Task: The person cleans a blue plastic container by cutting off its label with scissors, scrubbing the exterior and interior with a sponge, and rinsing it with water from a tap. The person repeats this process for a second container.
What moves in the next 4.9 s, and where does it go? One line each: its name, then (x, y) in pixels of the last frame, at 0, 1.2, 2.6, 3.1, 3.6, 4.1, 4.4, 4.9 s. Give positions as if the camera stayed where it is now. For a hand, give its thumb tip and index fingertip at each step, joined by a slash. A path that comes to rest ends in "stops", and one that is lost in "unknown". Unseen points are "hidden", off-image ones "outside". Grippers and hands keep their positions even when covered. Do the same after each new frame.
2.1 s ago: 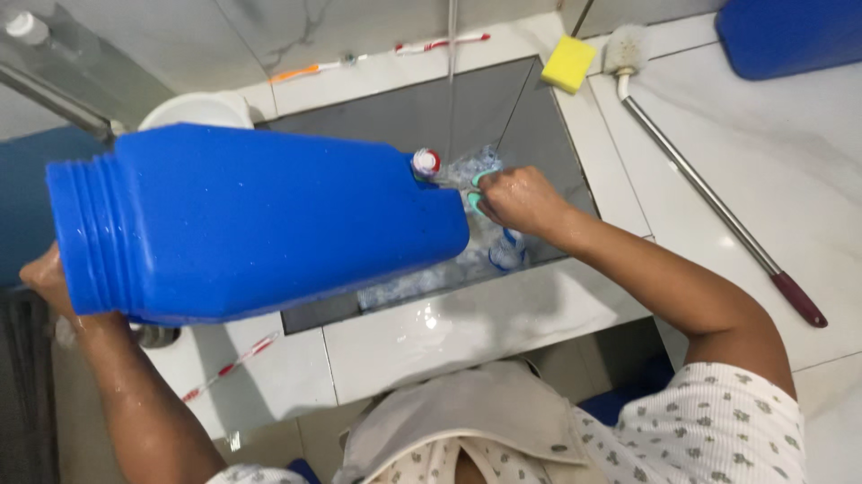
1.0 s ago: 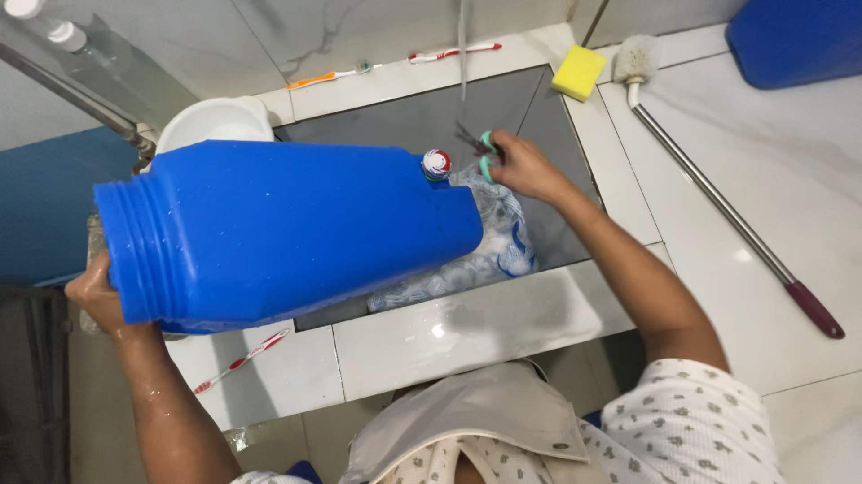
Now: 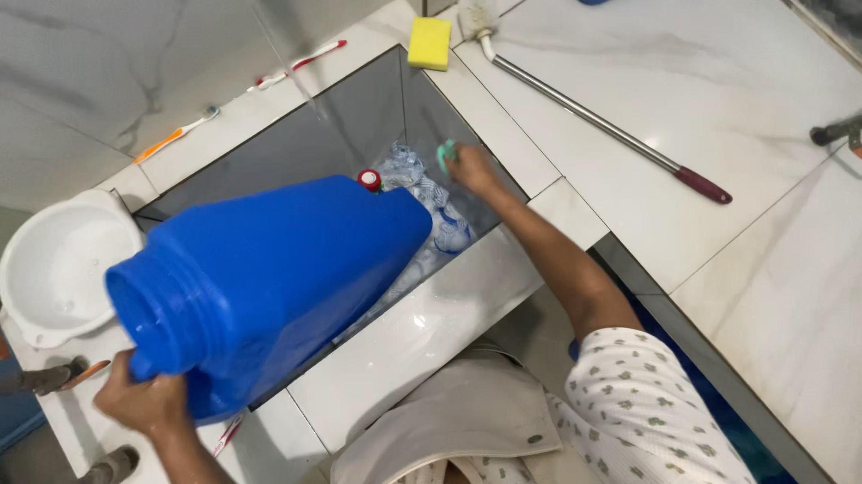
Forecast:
blue plastic water container: (269, 285) (242, 323) (263, 278) (313, 252) (349, 216) (375, 183) (371, 186) (353, 201)
green-handled scissors: (446, 153) (548, 144) stops
yellow sponge: (430, 43) (412, 89) (460, 80) (490, 89) stops
left hand: (173, 345)/(155, 355) (120, 408)/(116, 415) (195, 362)/(182, 365) (277, 284)/(264, 284) (332, 195)/(302, 188) (385, 144)/(361, 122) (390, 144)/(370, 123) (337, 151)/(335, 162)
right hand: (449, 162)/(458, 158) (426, 112)/(421, 86) (439, 99)/(433, 79) (318, 126)/(320, 137) (299, 100)/(299, 113) (309, 89)/(313, 104) (311, 81)/(311, 97) (319, 93)/(321, 107)

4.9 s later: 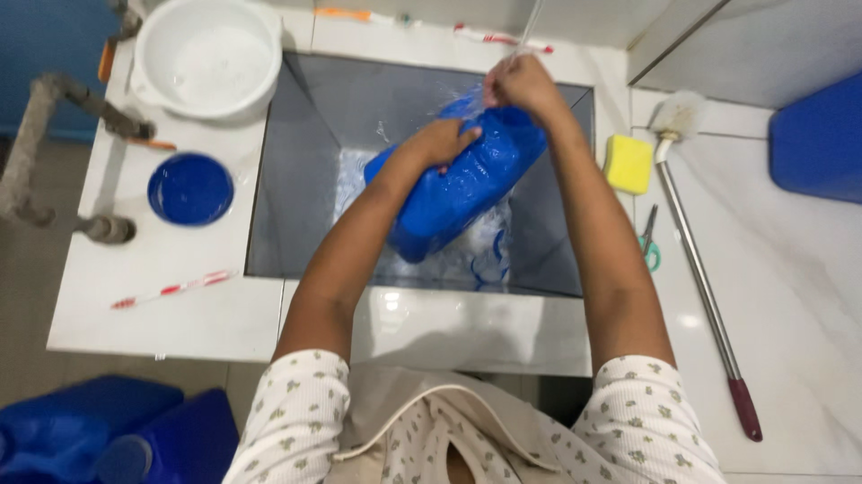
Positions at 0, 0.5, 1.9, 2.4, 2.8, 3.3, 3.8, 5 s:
blue plastic water container: (454, 179) (446, 218) (412, 237) (391, 255) (355, 246) (364, 198) (444, 197) (433, 121)
left hand: (477, 132)/(463, 137) (467, 232)/(447, 216) (437, 281)/(434, 276) (362, 298)/(330, 300) (305, 308)/(275, 319) (326, 239)/(295, 243) (441, 175)/(420, 158) (301, 183)/(330, 190)
right hand: (499, 76)/(490, 88) (500, 187)/(496, 202) (512, 280)/(497, 279) (516, 180)/(507, 182) (487, 131)/(492, 126) (494, 100)/(491, 114) (497, 78)/(488, 89) (508, 18)/outside

